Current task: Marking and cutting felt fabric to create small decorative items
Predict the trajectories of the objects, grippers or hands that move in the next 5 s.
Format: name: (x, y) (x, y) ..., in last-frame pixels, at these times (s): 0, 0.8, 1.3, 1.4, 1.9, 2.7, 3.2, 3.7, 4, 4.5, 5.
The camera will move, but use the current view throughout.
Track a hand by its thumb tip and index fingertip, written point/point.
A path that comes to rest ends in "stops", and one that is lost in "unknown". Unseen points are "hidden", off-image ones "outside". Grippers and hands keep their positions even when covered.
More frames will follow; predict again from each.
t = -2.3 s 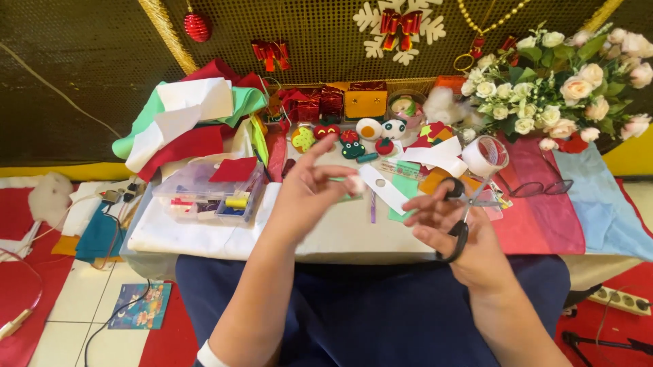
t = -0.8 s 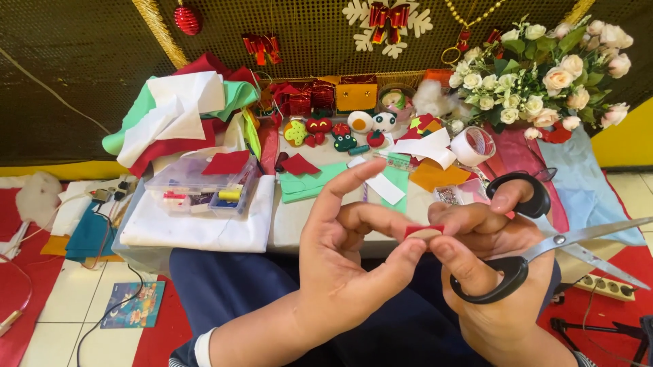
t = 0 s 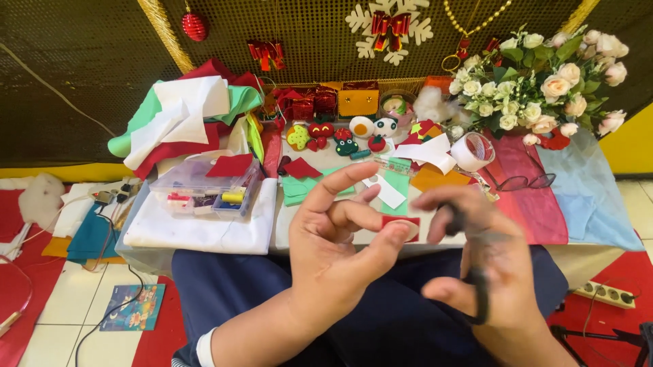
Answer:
black-handled scissors: (469, 255) (430, 261) (434, 262) (433, 262) (430, 260) (454, 264) (467, 261) (462, 265) (457, 263) (464, 262) (504, 245)
small red felt piece with round white template: (401, 227) (399, 230) (400, 231) (400, 231) (398, 232) (407, 243) (411, 245) (415, 246) stops
left hand: (401, 236)/(372, 167) (398, 239)/(371, 173) (399, 240)/(370, 176) (401, 241)/(371, 176) (396, 241)/(368, 178) (408, 253)/(388, 187) (412, 253)/(398, 191) (414, 257)/(402, 190) (413, 257)/(401, 193) (412, 258)/(402, 195) (418, 260)/(410, 194)
right hand: (426, 292)/(428, 205) (395, 296)/(416, 261) (403, 303)/(401, 250) (401, 303)/(401, 250) (396, 296)/(423, 272) (431, 309)/(475, 283) (451, 312)/(503, 277) (447, 322)/(489, 275) (442, 320)/(484, 276) (454, 319)/(505, 272) (469, 302)/(488, 251)

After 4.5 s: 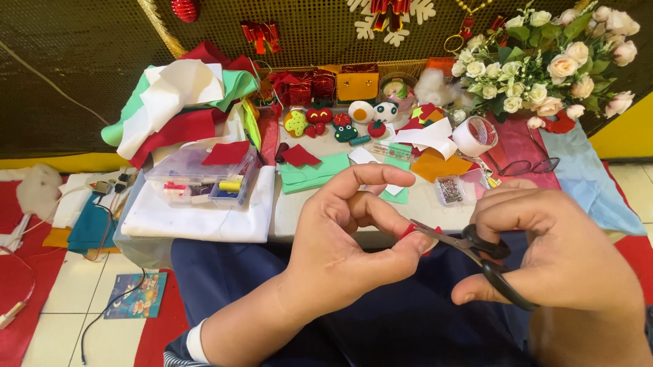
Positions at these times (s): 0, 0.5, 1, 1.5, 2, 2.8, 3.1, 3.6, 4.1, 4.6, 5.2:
black-handled scissors: (470, 252) (513, 235) (537, 240) (544, 258) (531, 249) (434, 248) (434, 249) (444, 246) (454, 243) (461, 245) (466, 245)
small red felt piece with round white template: (418, 238) (422, 240) (428, 236) (424, 217) (417, 220) (406, 216) (404, 217) (408, 215) (413, 215) (423, 223) (422, 223)
left hand: (418, 248)/(407, 183) (424, 250)/(416, 181) (425, 254)/(414, 159) (427, 241)/(427, 218) (420, 234)/(415, 234) (407, 230)/(393, 235) (406, 230)/(394, 236) (409, 230)/(398, 234) (413, 230)/(398, 237) (421, 238)/(411, 240) (420, 236)/(413, 236)
right hand: (459, 310)/(513, 262) (475, 293)/(496, 240) (454, 259)/(502, 192) (435, 236)/(492, 214) (431, 261)/(469, 211) (398, 281)/(426, 257) (399, 281)/(432, 259) (413, 282)/(458, 257) (430, 285)/(464, 265) (437, 290)/(460, 255) (447, 286)/(490, 264)

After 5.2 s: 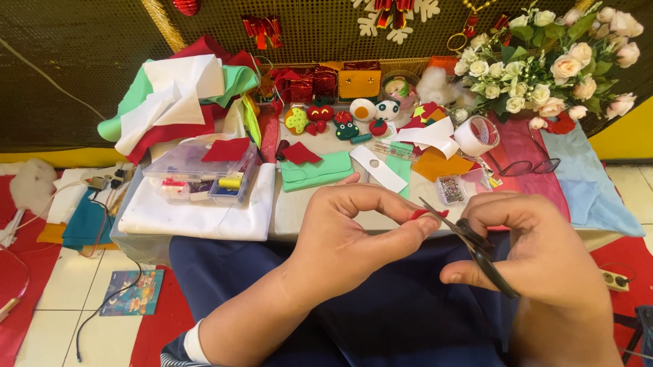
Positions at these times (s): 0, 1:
right hand: (450, 282)/(493, 261) (460, 295)/(501, 261)

